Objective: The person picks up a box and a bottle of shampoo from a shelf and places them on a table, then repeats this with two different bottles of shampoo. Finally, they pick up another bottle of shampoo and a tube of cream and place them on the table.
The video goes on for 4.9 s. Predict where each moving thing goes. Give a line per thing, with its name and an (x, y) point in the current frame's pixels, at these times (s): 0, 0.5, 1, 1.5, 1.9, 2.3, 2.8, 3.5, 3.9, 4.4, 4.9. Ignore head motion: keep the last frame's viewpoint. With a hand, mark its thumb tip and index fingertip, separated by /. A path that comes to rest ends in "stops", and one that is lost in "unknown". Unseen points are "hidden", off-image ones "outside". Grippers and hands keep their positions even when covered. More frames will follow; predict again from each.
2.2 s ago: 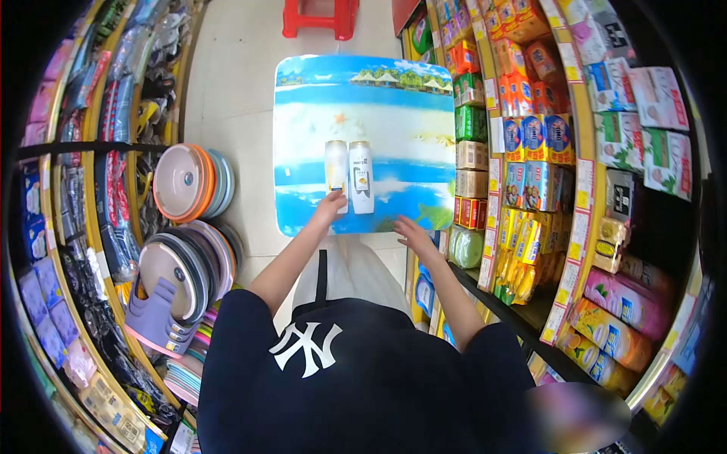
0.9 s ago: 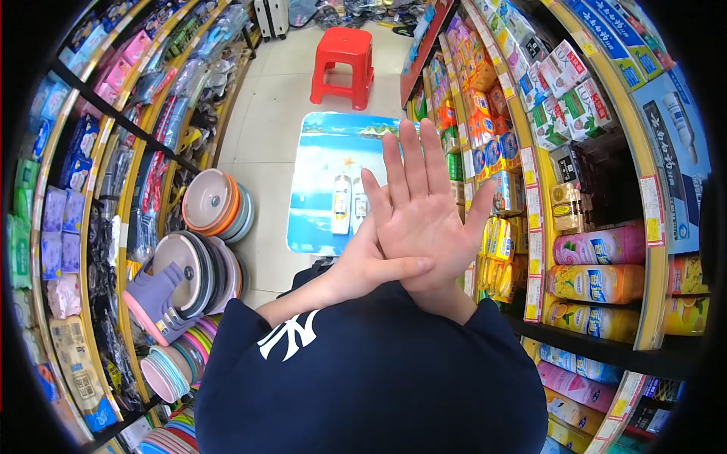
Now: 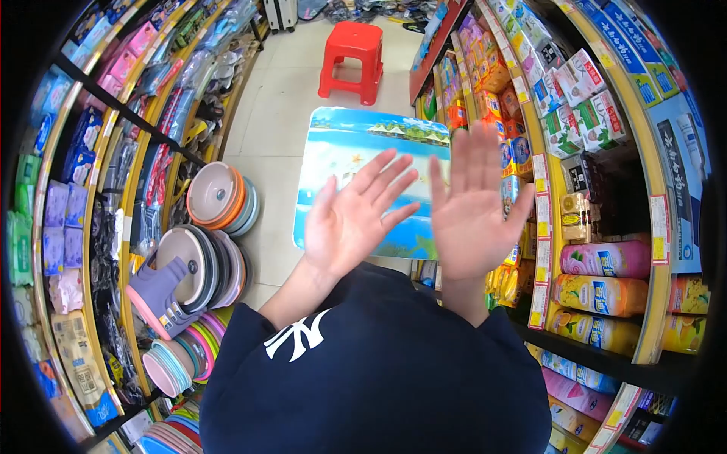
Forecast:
white Pantene bottle with yellow label: (349, 200) (349, 200) (349, 200) (350, 197) (348, 200) (314, 215) (302, 203) (393, 341) (413, 417) outside outside
white Pantene bottle with gray label: (369, 201) (369, 201) (369, 201) (369, 198) (367, 197) (391, 233) (410, 320) (367, 436) outside outside outside
left hand: (331, 171)/(393, 153) (290, 153)/(337, 145) (323, 184)/(325, 183) (356, 206)/(341, 201) (357, 209)/(342, 206) (320, 231)/(306, 221) (306, 224)/(297, 210) (388, 358)/(401, 341) (387, 425)/(403, 417) outside outside
right hand: (537, 185)/(490, 126) (507, 170)/(493, 200) (392, 211)/(390, 212) (368, 211)/(379, 211) (360, 210)/(374, 209) (384, 255)/(399, 252) (394, 327)/(408, 331) (351, 426)/(357, 430) (306, 449)/(297, 447) outside outside

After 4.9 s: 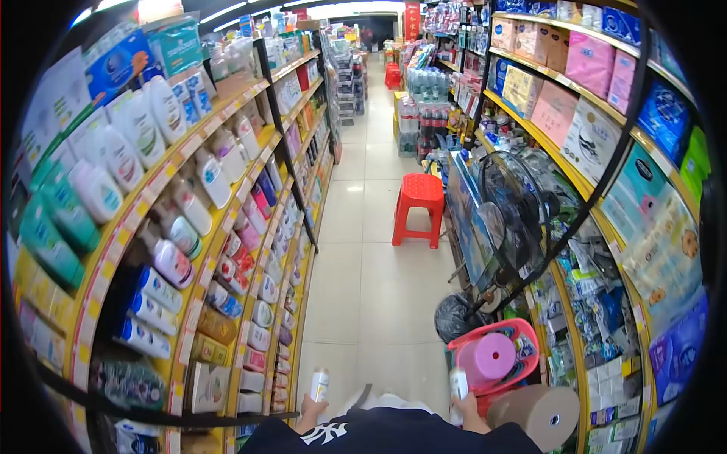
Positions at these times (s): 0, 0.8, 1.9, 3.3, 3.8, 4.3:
white Pantene bottle with yellow label: (319, 392) (321, 242) (322, 117) (297, 83) stops
white Pantene bottle with gray label: (459, 388) (436, 261) (351, 116) (326, 81) (320, 82) (305, 79)
left hand: (326, 403)/(311, 396) (330, 243)/(319, 245) (328, 114)/(321, 115) (305, 80)/(297, 81) (307, 80)/(299, 77) (315, 88)/(308, 87)
right hand: (452, 401)/(466, 396) (429, 265)/(442, 268) (350, 115)/(352, 117) (331, 81)/(326, 82) (326, 82)/(321, 83) (311, 80)/(306, 80)

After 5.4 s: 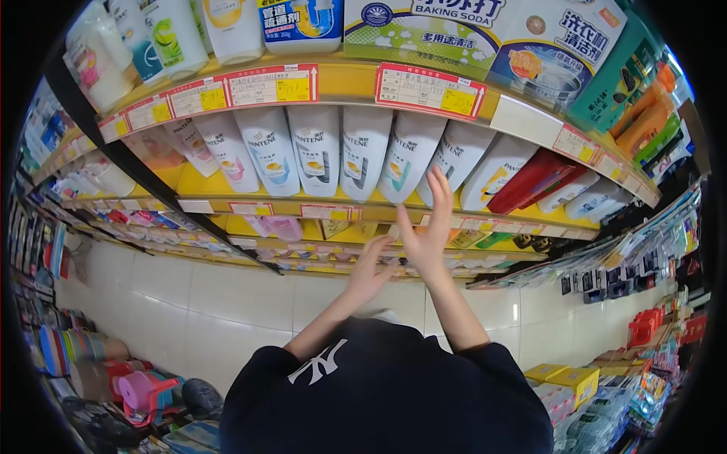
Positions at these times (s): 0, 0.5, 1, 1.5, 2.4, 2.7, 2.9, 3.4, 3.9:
white Pantene bottle with dark swirl label: (363, 153) (359, 141) (362, 178) (361, 227) (362, 314) (256, 324) (184, 311) (120, 262) (67, 259)
white Pantene bottle with black label: (316, 151) (316, 151) (316, 151) (325, 134) (235, 357) (192, 386) (149, 389) (114, 399) (60, 339)
left hand: (397, 265)/(392, 240) (328, 260)/(325, 240) (323, 177)/(280, 141) (347, 156)/(291, 129) (199, 371)/(234, 327) (173, 402)/(189, 368) (137, 404)/(140, 372) (109, 411)/(110, 387) (54, 342)/(60, 332)
right hand: (405, 206)/(429, 172) (346, 143)/(369, 120) (341, 201)/(396, 162) (344, 261)/(370, 230) (374, 292)/(319, 259) (216, 286)/(185, 315) (139, 279)/(123, 301) (86, 241)/(85, 244) (49, 242)/(49, 247)

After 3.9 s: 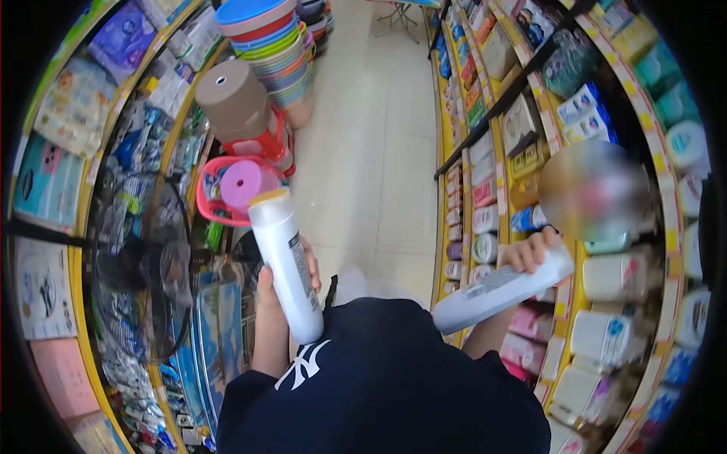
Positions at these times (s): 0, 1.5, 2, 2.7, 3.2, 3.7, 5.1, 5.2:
white Pantene bottle with dark swirl label: (502, 288) outside outside outside outside stops
white Pantene bottle with black label: (286, 267) outside outside outside outside stops
left hand: (260, 270)/(305, 246) outside outside outside outside outside outside outside
right hand: (567, 283)/(552, 241) outside outside outside outside outside outside outside

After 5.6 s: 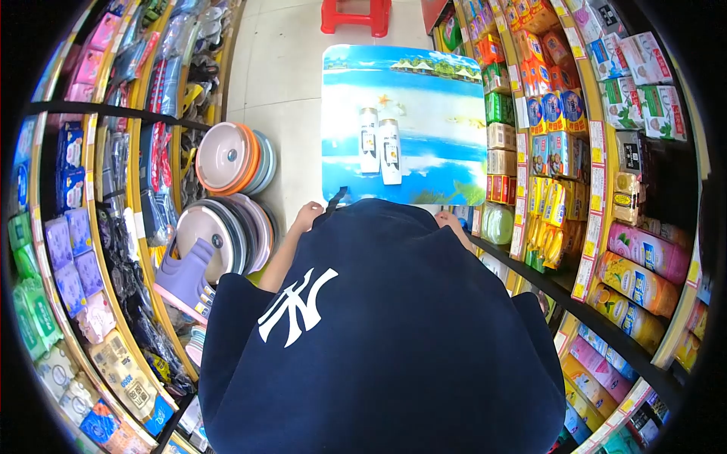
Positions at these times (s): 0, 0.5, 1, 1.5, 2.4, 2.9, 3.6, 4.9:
white Pantene bottle with dark swirl label: (391, 151) (391, 151) (391, 151) (391, 151) (406, 173) (414, 292) (335, 422) outside
white Pantene bottle with black label: (369, 140) (369, 140) (369, 140) (369, 140) (353, 157) (334, 193) (416, 406) outside
left hand: (322, 208)/(321, 208) (332, 204)/(330, 202) (333, 209)/(330, 206) (339, 207)/(334, 206) (354, 173)/(341, 161) (325, 212)/(323, 192) (403, 405)/(421, 405) outside
right hand: (435, 217)/(436, 215) (420, 207)/(422, 203) (425, 213)/(426, 210) (411, 195)/(416, 186) (398, 178)/(411, 170) (406, 289)/(425, 296) (340, 421)/(331, 420) outside

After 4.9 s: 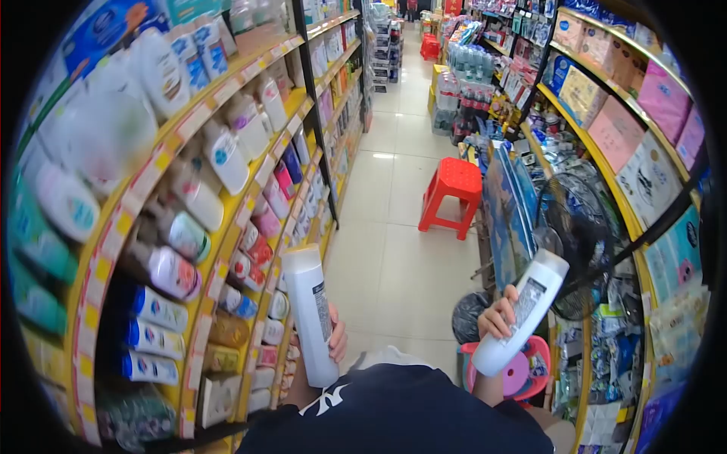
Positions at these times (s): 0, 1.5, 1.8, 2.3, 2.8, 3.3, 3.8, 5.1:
white Pantene bottle with dark swirl label: (521, 314) (366, 46) (332, 45) stops
white Pantene bottle with black label: (311, 317) (344, 71) (338, 63) (324, 51) stops
left hand: (288, 340)/(332, 319) (357, 69)/(342, 71) (345, 62)/(333, 60) (333, 51)/(320, 50) (328, 51)/(320, 47) (346, 55)/(340, 49) (350, 51)/(344, 47) (409, 115)/(409, 120)
right hand: (524, 307)/(517, 300) (365, 44)/(370, 44) (332, 50)/(335, 42) (329, 48)/(329, 39) (331, 46)/(331, 37) (340, 49)/(337, 46) (342, 49)/(340, 49) (407, 128)/(410, 132)

